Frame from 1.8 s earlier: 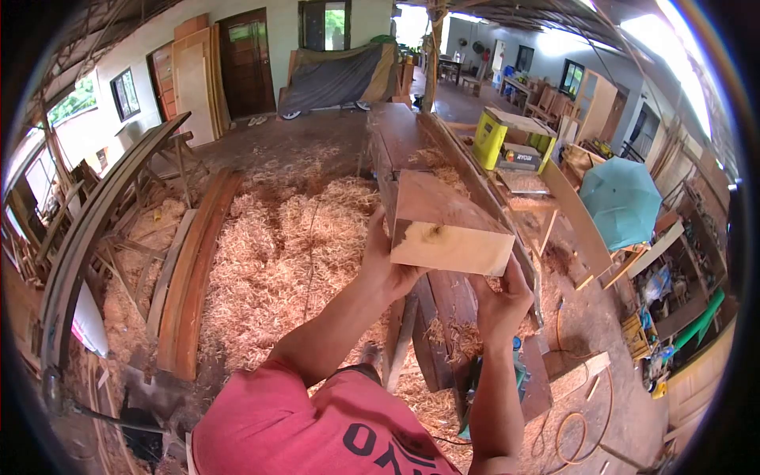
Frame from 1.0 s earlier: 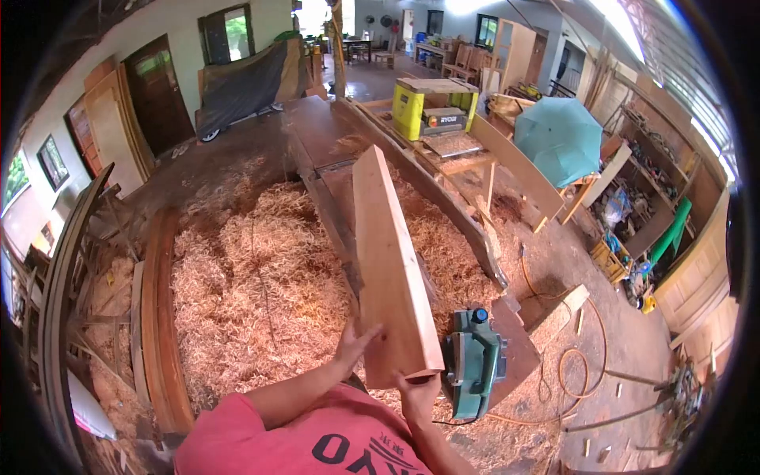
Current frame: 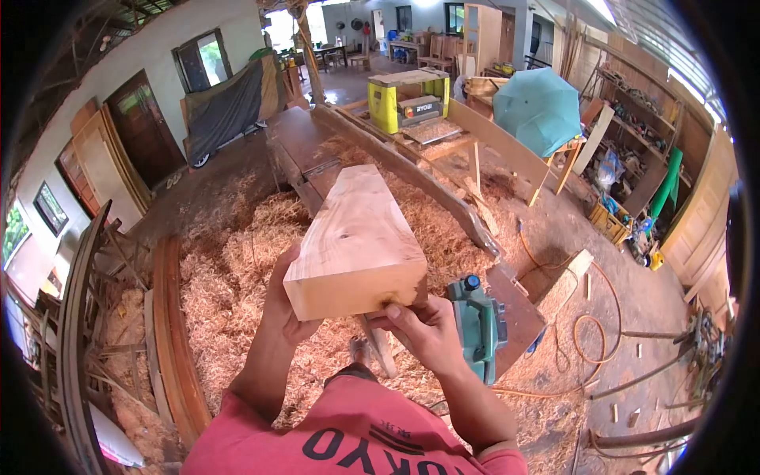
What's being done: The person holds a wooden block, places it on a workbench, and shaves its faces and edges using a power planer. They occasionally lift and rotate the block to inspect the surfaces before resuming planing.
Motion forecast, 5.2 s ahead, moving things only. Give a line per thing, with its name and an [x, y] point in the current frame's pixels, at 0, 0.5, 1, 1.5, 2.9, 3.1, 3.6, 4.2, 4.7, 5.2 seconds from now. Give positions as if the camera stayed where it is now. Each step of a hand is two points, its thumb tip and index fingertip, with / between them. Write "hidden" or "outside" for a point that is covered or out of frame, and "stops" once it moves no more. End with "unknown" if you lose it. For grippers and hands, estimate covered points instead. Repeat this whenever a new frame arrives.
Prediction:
long wooden block: [359, 241] [377, 254] [375, 229] [379, 235] [373, 217] [371, 208] [383, 247] [369, 201] [389, 262] [370, 206]
teal power planer: [477, 328] [477, 328] [477, 328] [466, 315] [383, 244] [383, 239] [414, 332] [365, 203] [353, 174] [386, 249]
left hand: [294, 246]/[333, 240] [358, 294]/[372, 294] [399, 269]/[376, 248] [398, 264]/[376, 242] [370, 203]/[361, 190] [368, 200]/[361, 191] [367, 204]/[360, 190] [357, 206]/[355, 199] [359, 213]/[360, 205] [356, 202]/[354, 195]
right hand: [389, 307]/[378, 301] [426, 311]/[411, 312] [408, 340]/[427, 314] [470, 317]/[474, 313] [375, 242]/[385, 245] [378, 228]/[386, 242] [418, 329]/[422, 351] [363, 185]/[366, 201] [355, 155]/[357, 167] [379, 221]/[384, 246]

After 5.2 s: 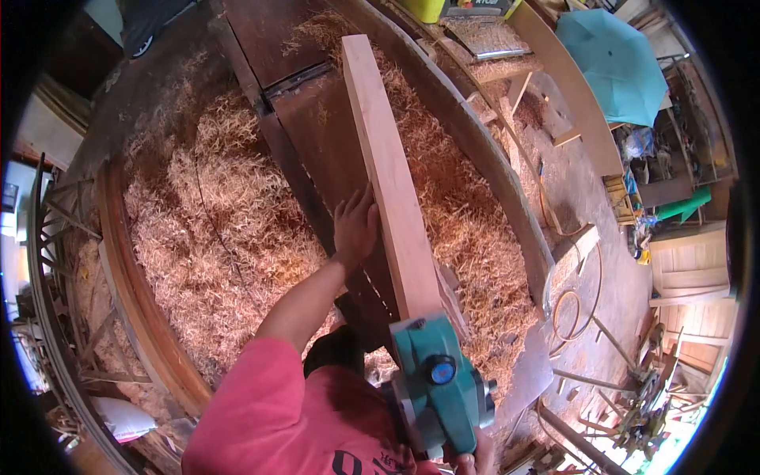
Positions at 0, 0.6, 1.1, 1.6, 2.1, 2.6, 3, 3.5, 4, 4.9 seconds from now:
long wooden block: [401, 220] [412, 270] [402, 249] [431, 350] [454, 404] outside outside outside outside outside
teal power planer: [439, 389] [380, 127] [477, 453] [511, 422] [502, 407] stops
left hand: [375, 206]/[370, 183] [375, 210]/[371, 190] [373, 229]/[373, 208] [440, 446]/[431, 409] [410, 441]/[408, 434] outside outside unknown
right hand: [462, 456]/[450, 441] [384, 66]/[379, 101] outside [515, 445]/[519, 434] [444, 460]/[480, 436] outside outside outside outside outside

